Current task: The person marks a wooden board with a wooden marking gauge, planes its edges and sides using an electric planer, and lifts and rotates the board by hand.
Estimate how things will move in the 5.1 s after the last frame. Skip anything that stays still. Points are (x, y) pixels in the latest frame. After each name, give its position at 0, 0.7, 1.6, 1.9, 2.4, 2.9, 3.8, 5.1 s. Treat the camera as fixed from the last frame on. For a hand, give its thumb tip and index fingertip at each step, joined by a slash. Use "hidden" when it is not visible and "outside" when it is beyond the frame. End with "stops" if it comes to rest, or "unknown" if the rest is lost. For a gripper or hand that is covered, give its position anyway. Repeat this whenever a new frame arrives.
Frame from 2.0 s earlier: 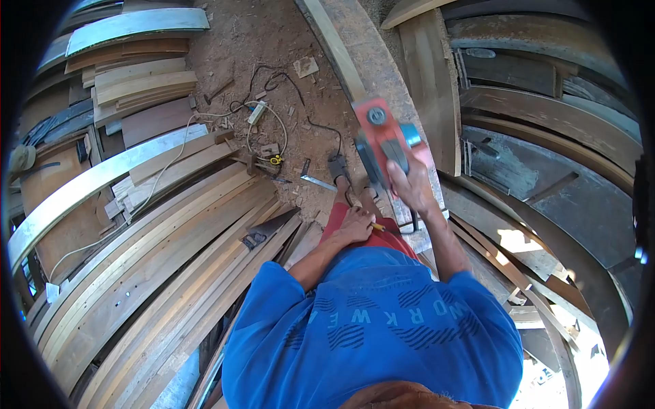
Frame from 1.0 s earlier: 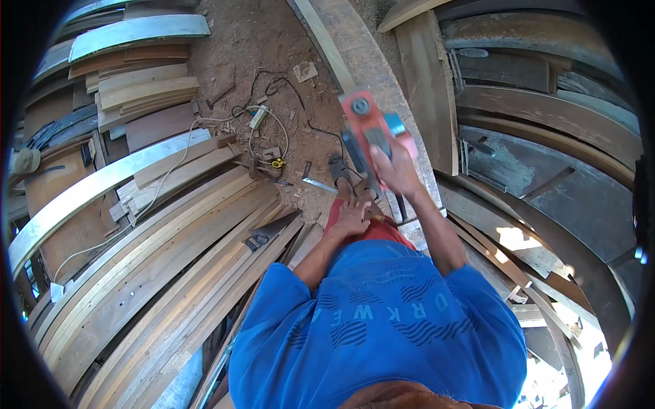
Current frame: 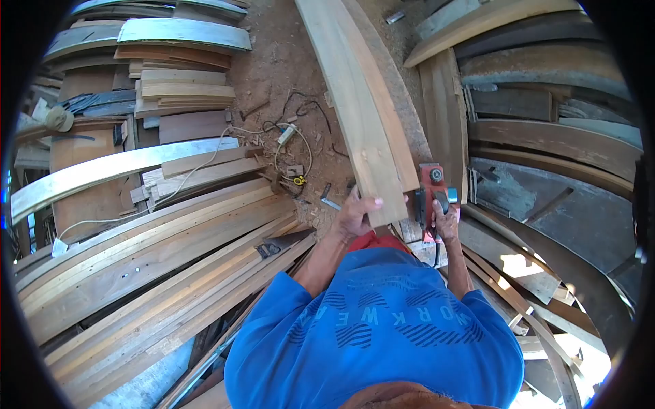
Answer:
red electric planer: (435, 196) (435, 198) (434, 197) (435, 196) (433, 190) (435, 184) (356, 128) outside
long pale wooden board: (358, 97) (330, 14) (293, 67) (305, 56) (320, 51) (316, 45) outside outside
black power cord with yellow tape: (395, 222) (384, 221) (384, 221) (384, 221) (393, 217) (386, 217) (380, 224) (321, 97)
left hand: (379, 201)/(394, 177) (198, 124)/(311, 27) (359, 209)/(355, 193) (377, 204)/(369, 195) (392, 199)/(375, 180) (384, 196)/(366, 177) (365, 227)/(375, 219) (251, 96)/(250, 100)
right hand: (435, 201)/(434, 215) (431, 201)/(435, 212) (432, 203)/(435, 215) (432, 205)/(436, 216) (433, 197)/(435, 205) (436, 188)/(437, 197) (377, 120)/(370, 126) outside

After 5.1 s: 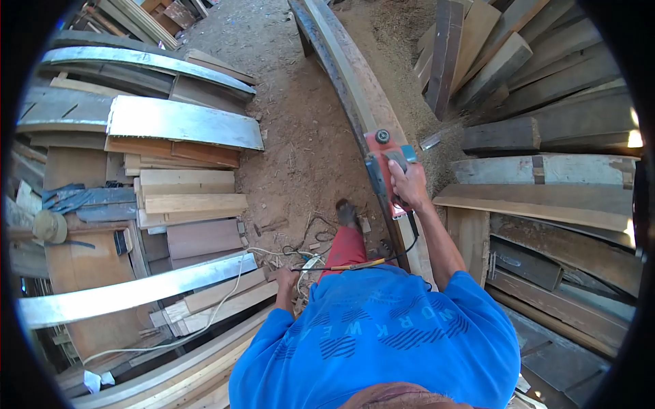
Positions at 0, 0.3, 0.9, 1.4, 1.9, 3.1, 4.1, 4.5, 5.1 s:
red electric planer: (389, 168) (358, 94) (344, 55) (393, 168) (338, 47) (388, 164) (310, 2) (322, 24) (314, 10)
black power cord with yellow tape: (363, 265) (354, 220) (348, 172) (365, 237) (354, 180) (368, 234) (345, 88) (351, 116) (346, 97)
left hand: (295, 270)/(293, 272) (299, 232)/(295, 236) (305, 195)/(301, 197) (327, 218)/(325, 220) (318, 195)/(316, 197) (338, 211)/(337, 210) (333, 70)/(325, 73) (330, 73)/(332, 79) (334, 72)/(326, 74)
right hand: (391, 162)/(393, 176) (356, 85)/(360, 101) (337, 44)/(342, 57) (394, 178)/(396, 184) (334, 37)/(341, 50) (387, 176)/(390, 179) outside/(310, 1) (324, 23)/(326, 29) (312, 3)/(316, 10)

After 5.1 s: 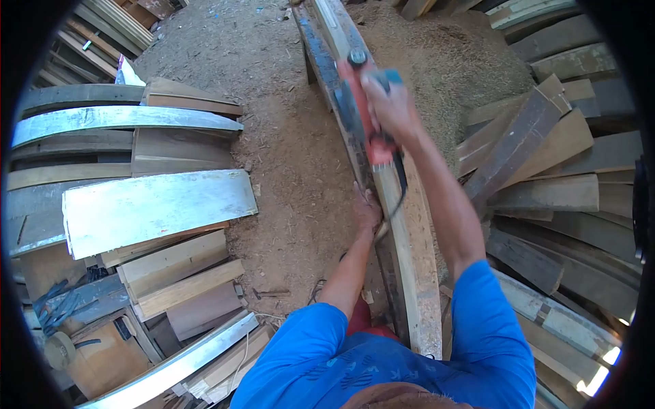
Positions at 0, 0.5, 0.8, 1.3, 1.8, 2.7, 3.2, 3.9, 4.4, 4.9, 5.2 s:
red electric planer: (366, 102) (391, 161) (420, 289) (377, 129) (405, 197) (422, 329) (380, 143) (339, 22) (389, 159) (341, 28) (385, 138)
black power cord with yellow tape: (382, 230) (380, 241) (399, 329) (379, 230) (374, 224) (397, 349) (378, 234) (369, 167) (381, 269) (366, 171) (382, 232)
left hand: (370, 189)/(355, 180) (366, 186)/(356, 180) (366, 187)/(354, 180) (367, 189)/(359, 183) (368, 187)/(354, 177) (392, 355)/(402, 347) (358, 201)/(352, 189) (351, 131)/(337, 130) stops
right hand: (366, 81)/(372, 102) (395, 154)/(397, 169) (417, 308)/(417, 295) (375, 108)/(380, 130) (402, 155)/(401, 174) (418, 345)/(418, 337) (378, 128)/(382, 148) (334, 4)/(339, 19) (389, 174)/(389, 175) (334, 8)/(341, 26) (388, 143)/(393, 145)

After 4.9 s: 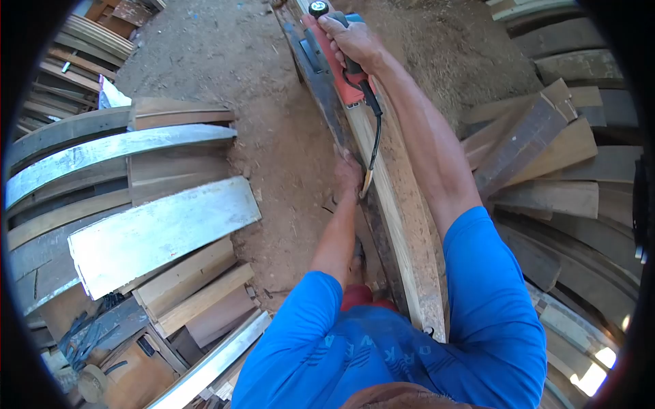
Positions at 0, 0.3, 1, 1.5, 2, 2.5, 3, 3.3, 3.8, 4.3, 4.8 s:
red electric planer: (333, 49) (387, 184) (390, 193) (453, 324) outside outside outside outside (440, 403) (438, 398) (439, 403)
long pale wooden board: (363, 133) (363, 133) (363, 133) (363, 133) (363, 133) (363, 133) (363, 133) (363, 133) (423, 383) outside outside
black power cord with yellow tape: (366, 182) (388, 257) (391, 284) (399, 376) outside outside outside outside stops
left hand: (347, 150)/(334, 145) (348, 148)/(337, 141) (341, 274)/(336, 268) (388, 278)/(391, 258) (399, 344)/(412, 335) (407, 348)/(405, 337) (428, 338)/(420, 332) (421, 354)/(417, 344) (429, 379)/(421, 375) outside/(424, 404) outside
right hand: (322, 26)/(333, 46) (391, 193)/(395, 190) (389, 193)/(390, 196) (465, 331)/(455, 332) outside outside outside outside (439, 408)/(439, 405) (438, 404)/(437, 399) (442, 406)/(447, 400)

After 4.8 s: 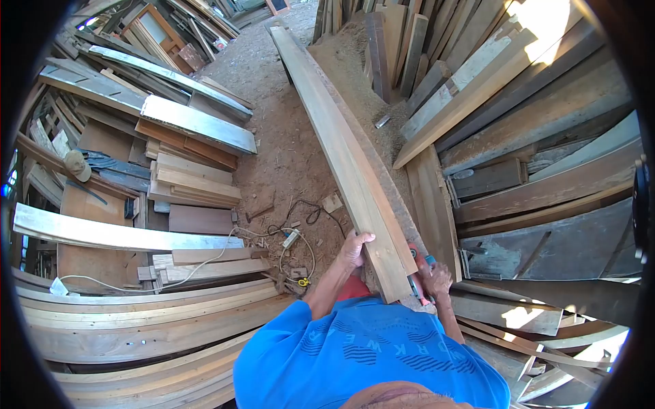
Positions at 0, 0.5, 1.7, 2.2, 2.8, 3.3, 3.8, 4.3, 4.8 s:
red electric planer: (421, 272) (424, 306) (424, 306) (424, 306) (424, 306) (418, 262) (418, 265) (418, 267) (418, 272)
long pale wooden board: (346, 164) (359, 168) (351, 180) (339, 183) (347, 176) (347, 182) stops
left hand: (373, 236)/(377, 224) (346, 213)/(378, 196) (333, 176)/(354, 165) (368, 243)/(364, 230) (382, 239)/(368, 232) (377, 300)/(371, 302) (381, 298)/(382, 293) (355, 325)/(359, 323) (316, 311)/(326, 313)
right hand: (424, 265)/(434, 264) (435, 259)/(412, 231) (414, 266)/(394, 240) (389, 313)/(385, 312) (408, 297)/(408, 299) (421, 289)/(432, 277) (418, 284)/(424, 276) (420, 284)/(432, 272) (381, 307)/(378, 302)

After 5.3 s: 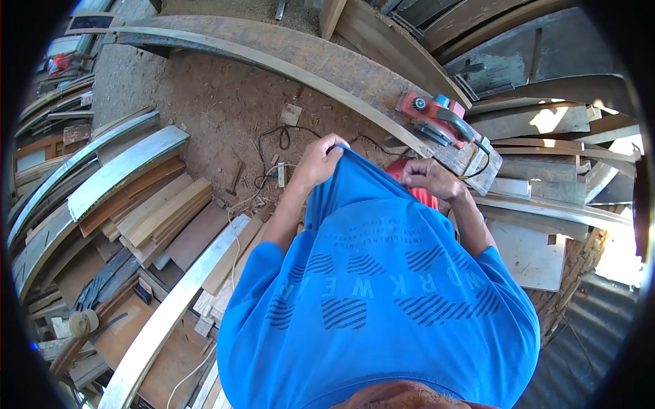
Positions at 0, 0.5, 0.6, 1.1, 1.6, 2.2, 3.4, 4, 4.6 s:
black power cord with yellow tape: (468, 166) (468, 166) (468, 166) (468, 166) (468, 166) (468, 166) (468, 166) (468, 166) (374, 146)
left hand: (346, 154)/(347, 152) (347, 164)/(343, 162) (346, 164)/(343, 163) (353, 174)/(355, 159) (338, 225)/(342, 224) (337, 211)/(338, 199) (371, 182)/(365, 178) (399, 208)/(389, 194) (389, 217)/(391, 207)
right hand: (406, 184)/(405, 187) (392, 217)/(385, 209) (393, 220)/(386, 211) (468, 153)/(476, 147) (386, 187)/(385, 185) (376, 195)/(375, 188) (440, 126)/(438, 121) (453, 131)/(456, 118) (457, 129)/(456, 126)

